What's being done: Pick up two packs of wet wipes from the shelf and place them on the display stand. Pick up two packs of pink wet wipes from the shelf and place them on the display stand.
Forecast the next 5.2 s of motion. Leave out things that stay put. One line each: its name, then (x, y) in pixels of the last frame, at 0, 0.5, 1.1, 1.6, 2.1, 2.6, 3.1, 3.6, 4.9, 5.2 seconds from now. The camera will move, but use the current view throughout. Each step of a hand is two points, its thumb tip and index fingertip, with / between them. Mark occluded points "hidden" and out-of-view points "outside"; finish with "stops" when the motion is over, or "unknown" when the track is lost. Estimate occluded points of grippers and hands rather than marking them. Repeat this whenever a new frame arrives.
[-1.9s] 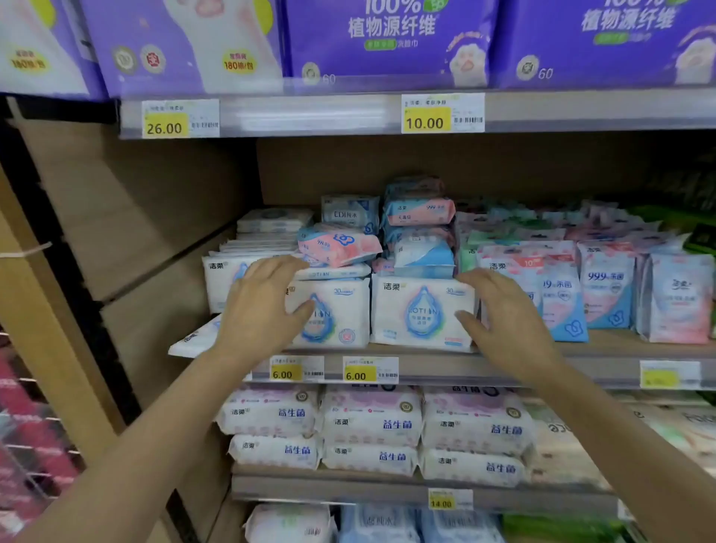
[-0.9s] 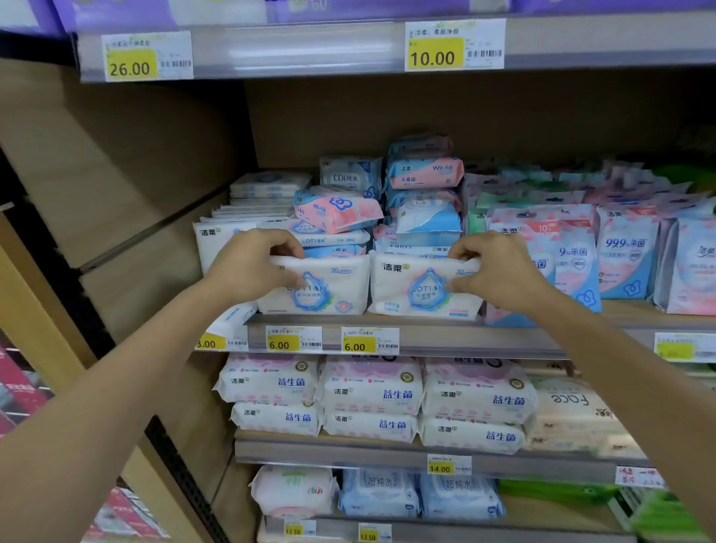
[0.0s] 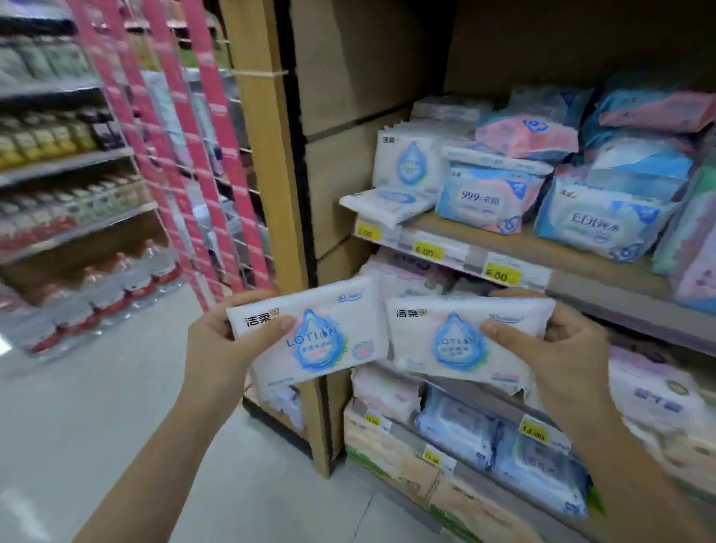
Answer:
white Lotion wipes pack: (311, 333) outside hidden hidden hidden hidden hidden hidden hidden hidden
white Lotion wipes pack: (467, 339) outside hidden hidden hidden hidden hidden hidden hidden hidden
left hand: (290, 333)/(273, 314) outside unknown
right hand: (488, 343)/(491, 310) outside unknown

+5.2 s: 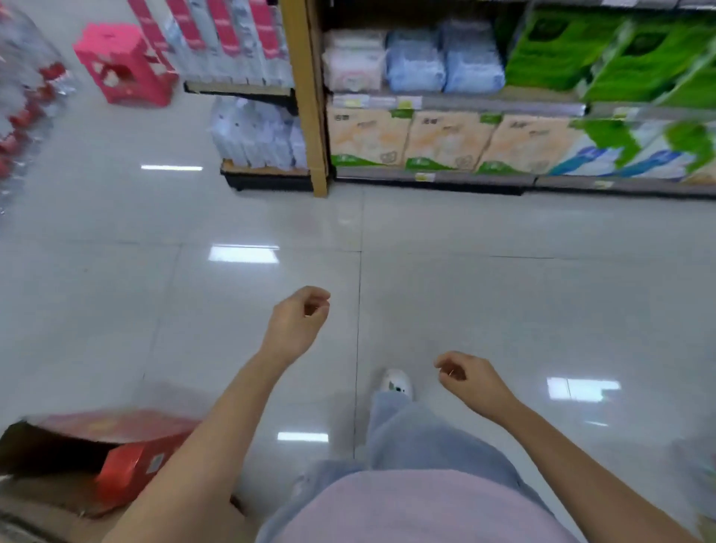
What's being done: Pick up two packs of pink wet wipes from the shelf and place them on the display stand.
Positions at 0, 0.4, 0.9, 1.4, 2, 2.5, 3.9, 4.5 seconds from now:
left hand: (330, 303)/(335, 296) (381, 256)/(385, 252) (417, 99)/(422, 92) outside outside outside outside outside
right hand: (445, 373)/(437, 368) (471, 220)/(464, 216) (490, 108)/(486, 111) outside outside outside outside outside

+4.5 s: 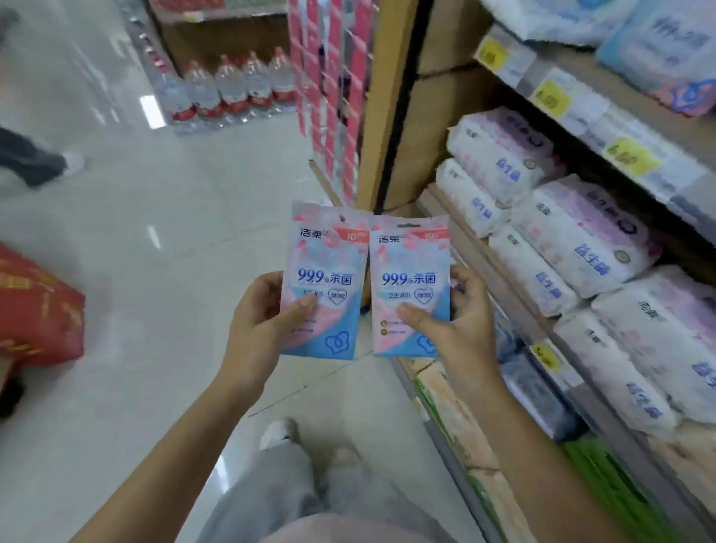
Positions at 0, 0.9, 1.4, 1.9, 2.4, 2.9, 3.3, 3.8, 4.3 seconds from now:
pink and blue wipes pack: (324, 282) outside outside outside outside outside hidden hidden hidden
pink and blue wipes pack: (411, 287) outside outside outside outside outside outside outside outside
left hand: (313, 299)/(305, 284) outside outside outside outside outside outside outside outside
right hand: (399, 313)/(434, 277) outside outside outside outside outside outside outside outside

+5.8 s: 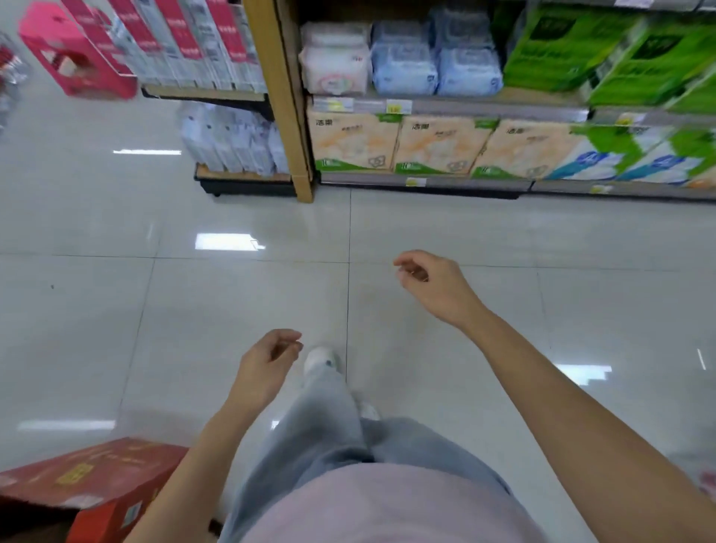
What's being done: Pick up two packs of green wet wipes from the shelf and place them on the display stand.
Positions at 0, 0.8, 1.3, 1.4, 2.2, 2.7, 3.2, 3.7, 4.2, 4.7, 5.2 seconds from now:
green and blue wipes pack: hidden hidden outside outside outside outside outside outside outside outside (375, 413)
green and blue wipes pack: hidden hidden hidden hidden hidden outside outside outside outside (416, 35) (519, 522)
left hand: (295, 347)/(302, 339) (445, 24)/(453, 19) outside outside outside outside outside outside outside (444, 56)/(407, 61) (530, 498)/outside
right hand: (402, 275)/(393, 267) (492, 95)/(486, 94) outside outside outside outside outside outside outside outside (413, 369)/(360, 387)

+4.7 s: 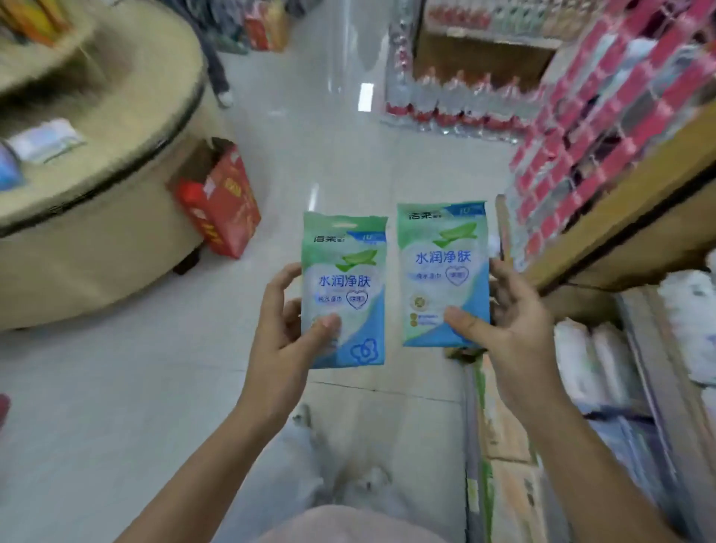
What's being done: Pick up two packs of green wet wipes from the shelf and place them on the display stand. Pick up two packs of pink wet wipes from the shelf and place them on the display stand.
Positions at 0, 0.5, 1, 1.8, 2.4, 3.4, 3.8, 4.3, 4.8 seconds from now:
green and blue wipes pack: (444, 274) (63, 241) (17, 200) outside outside outside outside outside hidden
green and blue wipes pack: (343, 290) outside outside outside outside hidden hidden hidden hidden
left hand: (326, 320)/(300, 269) outside outside outside outside outside outside outside (61, 261)/(74, 270)
right hand: (432, 309)/(459, 258) (80, 273)/(68, 219) (15, 210)/(12, 174) outside outside outside outside outside outside/(21, 381)

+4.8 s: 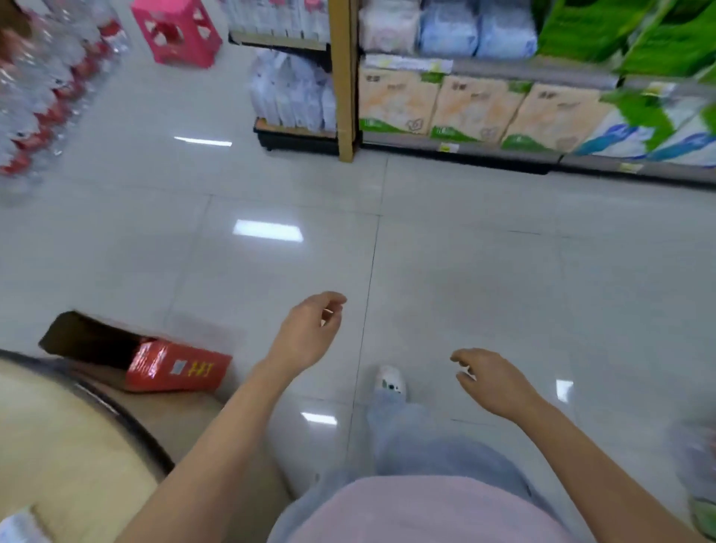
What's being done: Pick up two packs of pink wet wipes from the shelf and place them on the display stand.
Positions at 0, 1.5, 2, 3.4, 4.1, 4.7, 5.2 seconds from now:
left hand: (339, 306)/(348, 296) outside outside outside outside outside outside
right hand: (459, 363)/(450, 347) outside outside outside outside outside outside

